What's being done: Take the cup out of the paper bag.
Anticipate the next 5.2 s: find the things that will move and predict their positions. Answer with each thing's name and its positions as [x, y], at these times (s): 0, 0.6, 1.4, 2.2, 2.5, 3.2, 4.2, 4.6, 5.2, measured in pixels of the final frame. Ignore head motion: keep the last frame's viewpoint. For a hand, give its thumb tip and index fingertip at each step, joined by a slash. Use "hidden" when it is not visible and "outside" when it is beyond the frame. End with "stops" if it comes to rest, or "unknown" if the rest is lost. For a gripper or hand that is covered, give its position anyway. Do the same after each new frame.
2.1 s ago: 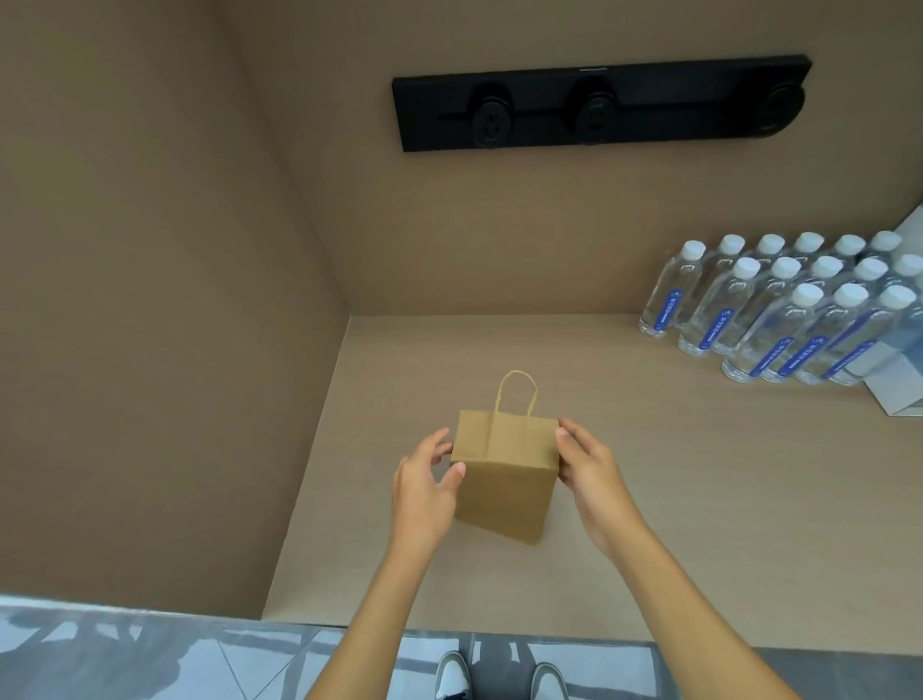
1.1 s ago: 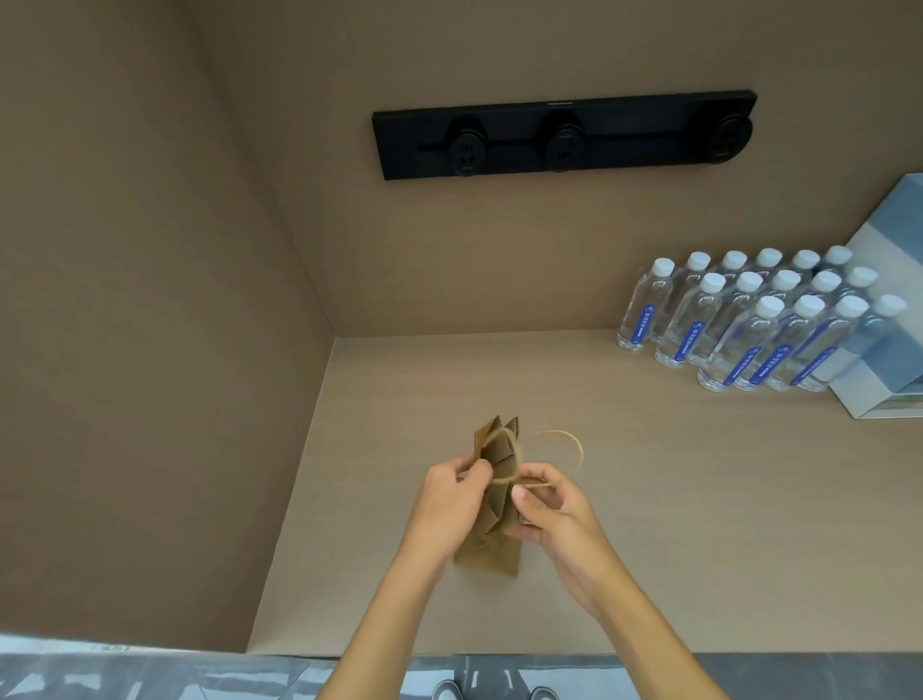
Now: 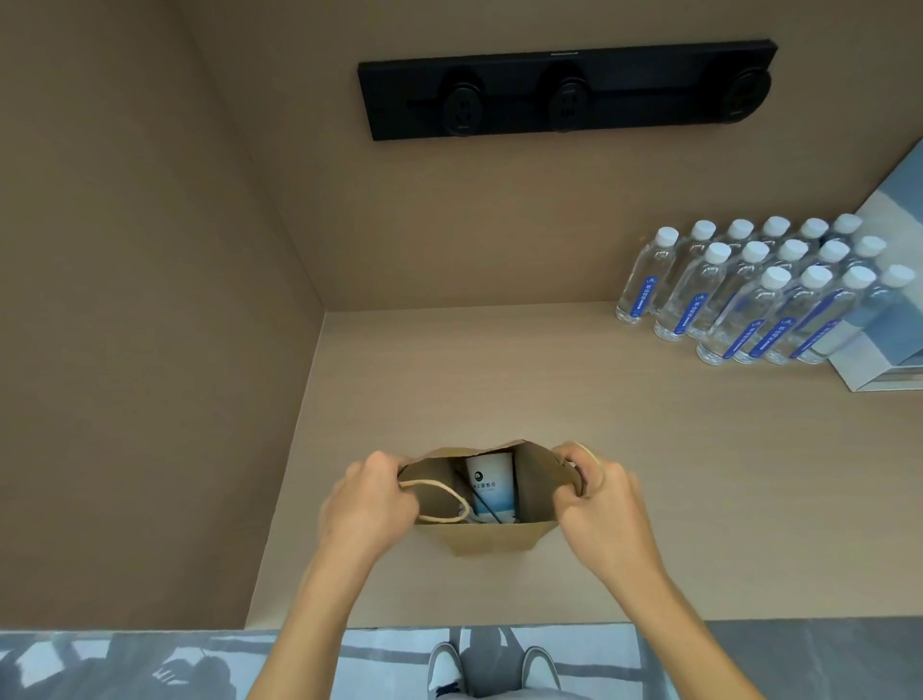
brown paper bag: [490, 498] [521, 478] [529, 464] [523, 502] [524, 482] [559, 494] [572, 489] [566, 477] [566, 488]
white and blue paper cup: [492, 486] [492, 486] [492, 486] [492, 486] [492, 486] [548, 505] [549, 485] [557, 482] [567, 479]
left hand: [393, 497]/[414, 499] [436, 479]/[453, 471] [493, 491]/[515, 424] [460, 505]/[470, 459] [478, 514]/[486, 435] [502, 526]/[512, 436] [511, 513]/[522, 429] [510, 508]/[518, 425] [508, 503]/[520, 419]
right hand: [577, 494]/[543, 463] [567, 499]/[583, 441] [642, 442]/[609, 431] [605, 494]/[566, 447] [581, 459]/[555, 469] [550, 491]/[549, 489] [569, 541]/[570, 551] [548, 499]/[551, 504] [521, 538]/[525, 538]

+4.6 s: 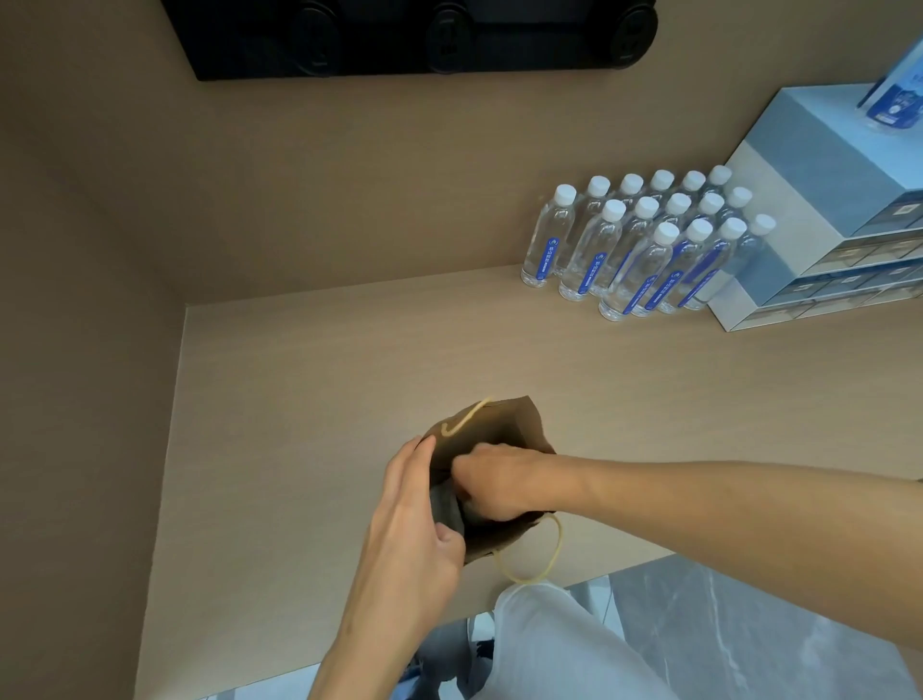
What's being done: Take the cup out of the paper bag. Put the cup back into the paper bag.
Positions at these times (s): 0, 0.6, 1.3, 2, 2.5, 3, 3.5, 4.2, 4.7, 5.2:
brown paper bag: [490, 476] [492, 489] [488, 472] [468, 461] [469, 462] [466, 459] [470, 441] [483, 433] [488, 425] [498, 428]
white and blue paper cup: [481, 485] [492, 478] [480, 469] [468, 461] stops
thin black straw: hidden hidden hidden [483, 471] [466, 454] [450, 439] [482, 456] [466, 455] [467, 453] [476, 444]
left hand: [434, 523]/[433, 429] [431, 518]/[434, 422] [430, 507]/[434, 419] [420, 508]/[421, 413] [420, 508]/[426, 414] [412, 503]/[417, 409] [415, 485]/[415, 399] [419, 460]/[431, 381] [430, 453]/[438, 374] [435, 451]/[443, 374]
right hand: [474, 497]/[478, 500] [450, 544]/[455, 538] [465, 478]/[467, 487] [494, 409]/[477, 409] [499, 432]/[474, 436] [467, 411]/[462, 423] [489, 438]/[480, 436] [487, 434]/[488, 437] [494, 420]/[488, 424] [496, 404]/[485, 422]

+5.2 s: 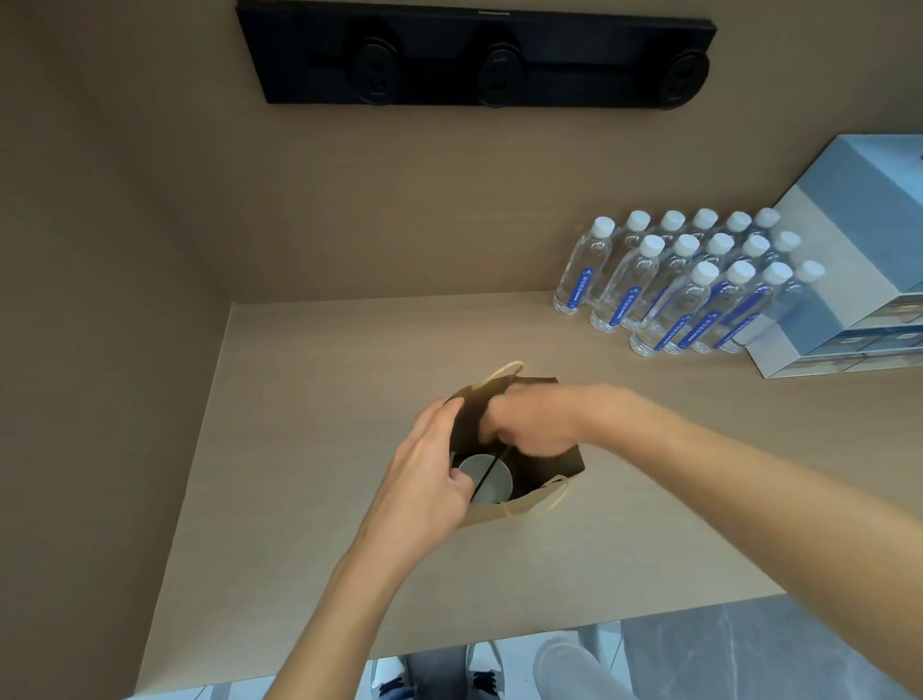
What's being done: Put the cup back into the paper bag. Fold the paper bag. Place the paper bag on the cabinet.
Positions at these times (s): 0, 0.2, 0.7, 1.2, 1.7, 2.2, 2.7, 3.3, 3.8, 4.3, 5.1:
brown paper bag: [513, 455] [504, 451] [495, 451] [474, 470] [453, 471] [450, 477] [445, 482] [440, 491] [619, 526] outside outside
left hand: [449, 470]/[464, 394] [444, 463]/[460, 395] [460, 505]/[403, 379] [440, 449]/[444, 430] [402, 439]/[423, 419] [429, 466]/[418, 434] [409, 466]/[396, 481] [404, 473]/[379, 491] [577, 484]/[588, 484] outside outside
right hand: [514, 430]/[501, 446] [598, 348]/[576, 344] [530, 510]/[545, 385] [510, 441]/[509, 415] [518, 431]/[495, 422] [480, 460]/[482, 432] [482, 452]/[479, 447] [483, 459]/[492, 477] [684, 520]/[696, 548] outside outside

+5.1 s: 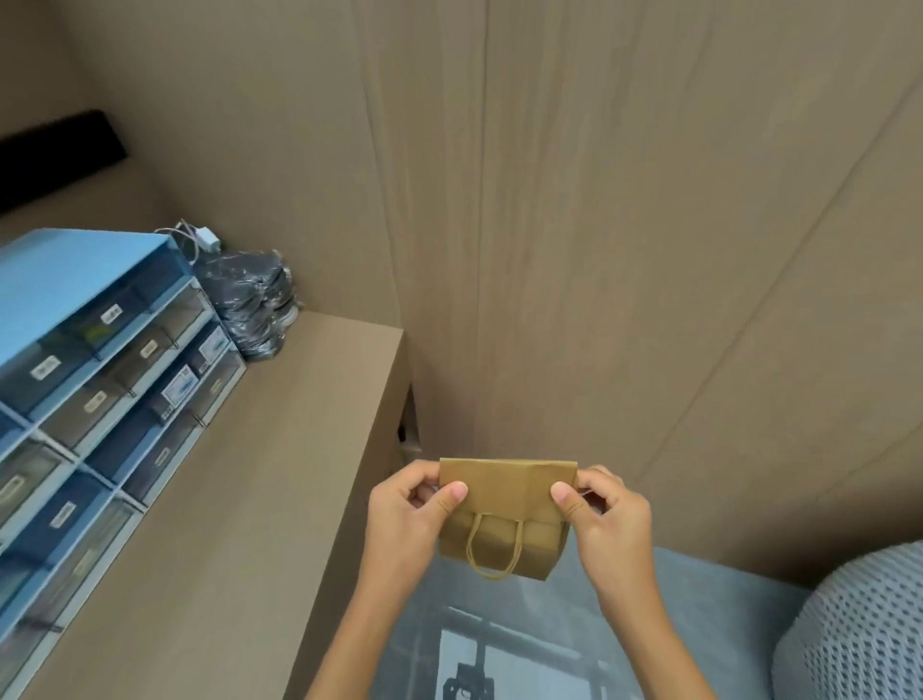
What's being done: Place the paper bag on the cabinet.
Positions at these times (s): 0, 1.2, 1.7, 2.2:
brown paper bag: [505, 514] [175, 504] [184, 471] [188, 470]
left hand: [461, 487]/[464, 478] [136, 539]/[131, 536] [155, 501]/[152, 501] [156, 497]/[153, 497]
right hand: [552, 487]/[549, 497] [186, 464]/[178, 465] [193, 437]/[180, 436] [193, 435]/[178, 434]

